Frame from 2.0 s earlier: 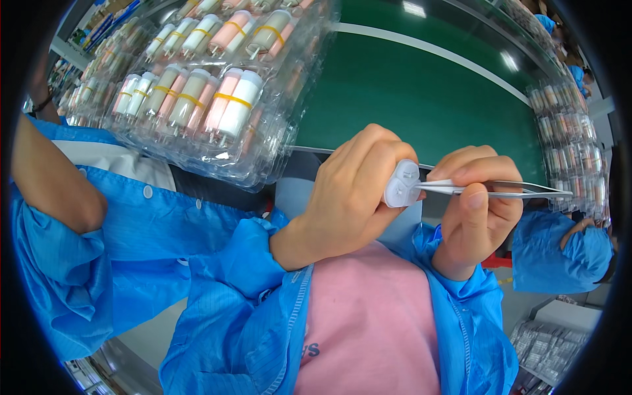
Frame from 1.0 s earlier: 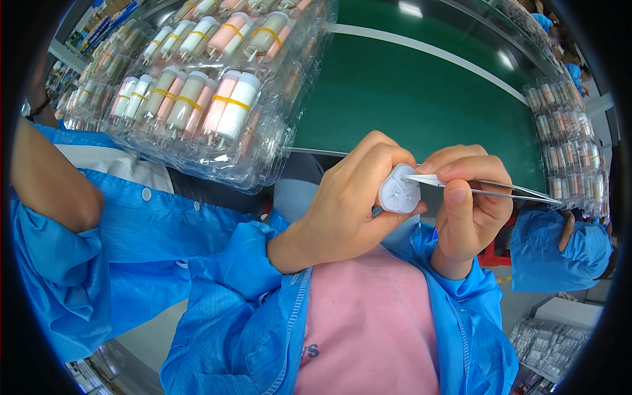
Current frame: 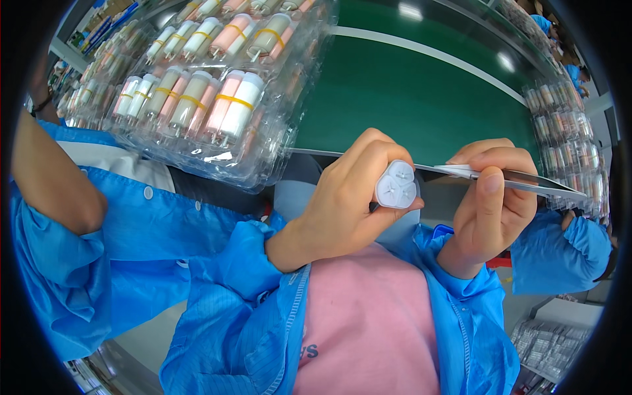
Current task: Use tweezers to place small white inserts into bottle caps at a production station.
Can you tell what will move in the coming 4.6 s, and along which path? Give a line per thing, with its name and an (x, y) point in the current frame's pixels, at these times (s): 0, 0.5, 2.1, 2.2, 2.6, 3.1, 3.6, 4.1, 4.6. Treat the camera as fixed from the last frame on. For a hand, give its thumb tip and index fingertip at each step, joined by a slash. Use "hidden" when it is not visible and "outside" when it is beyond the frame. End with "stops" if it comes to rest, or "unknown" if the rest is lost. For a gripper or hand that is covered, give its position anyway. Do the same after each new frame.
metal tweezers with white tips: (509, 179) (480, 186) (481, 189) (480, 189) (478, 195) (494, 184) (472, 174) (470, 183) (469, 184)
rubber-banded bundle of three bottles: (395, 185) (393, 181) (394, 187) (394, 188) (395, 190) (393, 168) (387, 173) (393, 174) (393, 175)
left hand: (416, 204)/(409, 166) (412, 194)/(403, 159) (412, 194)/(402, 164) (412, 195)/(403, 164) (413, 198)/(405, 166) (405, 193)/(402, 149) (417, 201)/(396, 143) (411, 194)/(405, 157) (407, 192)/(405, 156)
right hand: (475, 173)/(473, 160) (445, 182)/(444, 167) (458, 190)/(452, 172) (458, 190)/(451, 172) (438, 190)/(440, 173) (446, 179)/(449, 160) (440, 178)/(437, 158) (431, 183)/(431, 168) (430, 181)/(430, 169)

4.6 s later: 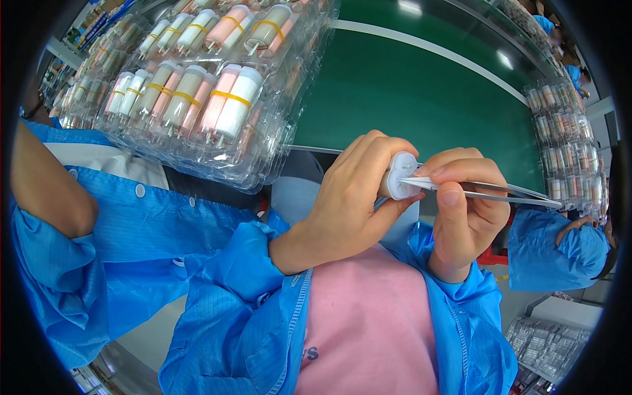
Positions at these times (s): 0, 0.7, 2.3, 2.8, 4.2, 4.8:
metal tweezers with white tips: (479, 191) (480, 190) hidden (497, 190) (492, 181) (493, 184)
rubber-banded bundle of three bottles: (397, 176) (399, 178) (401, 179) (402, 187) (408, 175) (411, 174)
left hand: (412, 194)/(411, 157) (410, 191)/(414, 157) (416, 196)/(414, 157) (428, 221)/(425, 171) (407, 202)/(410, 147) (404, 196)/(412, 143)

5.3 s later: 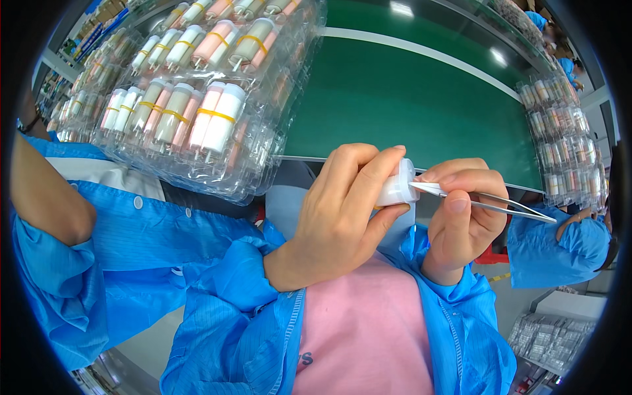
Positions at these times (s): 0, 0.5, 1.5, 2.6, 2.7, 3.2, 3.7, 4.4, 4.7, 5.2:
metal tweezers with white tips: (482, 200) (484, 209) (493, 99) (453, 100) (453, 99) (462, 108) (487, 181) (464, 189) stops
rubber-banded bundle of three bottles: (394, 184) (396, 188) (346, 97) hidden hidden outside hidden hidden hidden hidden
rubber-banded bundle of three bottles: hidden hidden outside outside outside (454, 65) (393, 184) (385, 181) stops
left hand: (395, 204)/(400, 151) (396, 204)/(406, 155) (350, 138)/(351, 47) outside outside (469, 99)/(430, 25) (408, 199)/(403, 158) (397, 196)/(395, 154) (404, 200)/(393, 158) (404, 200)/(394, 160)
right hand: (448, 194)/(450, 183) (443, 203)/(448, 188) (476, 88)/(469, 88) (436, 92)/(436, 96) (436, 92)/(436, 95) (451, 98)/(445, 94) (474, 185)/(463, 166) (431, 193)/(429, 176) stops

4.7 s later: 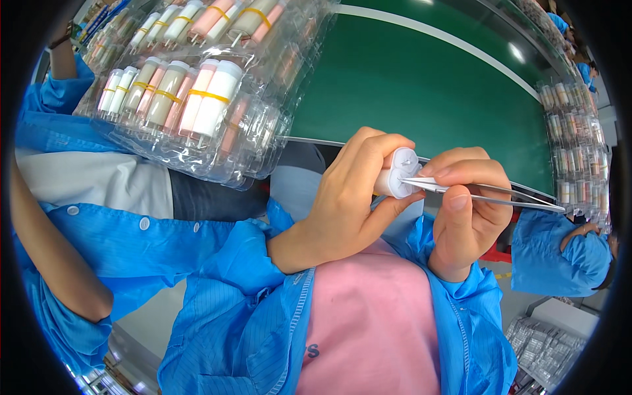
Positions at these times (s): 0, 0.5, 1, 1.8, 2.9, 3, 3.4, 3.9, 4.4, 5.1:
metal tweezers with white tips: (482, 194) (481, 193) (482, 193) (479, 197) (487, 200) (487, 202) (487, 200) (492, 200) (491, 198) (494, 209)
rubber-banded bundle of three bottles: (396, 174) (397, 178) (399, 179) (396, 179) (403, 197) (402, 197) (402, 197) (405, 199) (407, 199) (411, 208)
left hand: (415, 194)/(407, 148) (416, 194)/(408, 151) (416, 195)/(410, 151) (411, 195)/(405, 156) (418, 222)/(419, 171) (418, 222)/(418, 171) (420, 224)/(418, 172) (422, 225)/(420, 174) (421, 223)/(422, 174) (419, 225)/(422, 181)
right hand: (446, 193)/(445, 174) (445, 193)/(443, 176) (448, 193)/(445, 175) (426, 188)/(433, 178) (447, 199)/(451, 181) (444, 199)/(449, 183) (445, 197)/(450, 182) (446, 193)/(450, 181) (449, 192)/(453, 180) (440, 200)/(449, 189)

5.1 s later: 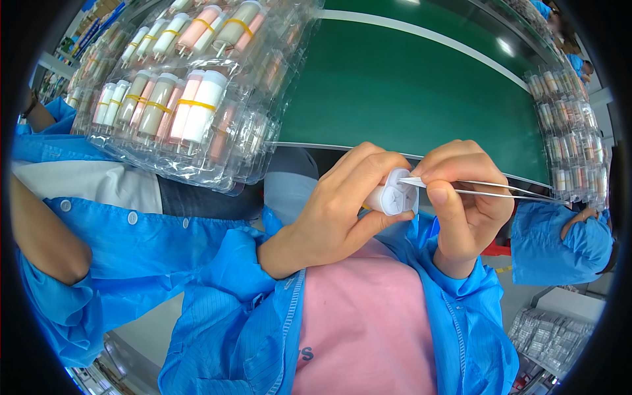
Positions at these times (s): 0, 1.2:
metal tweezers with white tips: (480, 189) (467, 200)
rubber-banded bundle of three bottles: (392, 194) (379, 180)
left hand: (406, 215)/(404, 168) (395, 188)/(390, 152)
right hand: (422, 183)/(431, 172) (424, 197)/(427, 181)

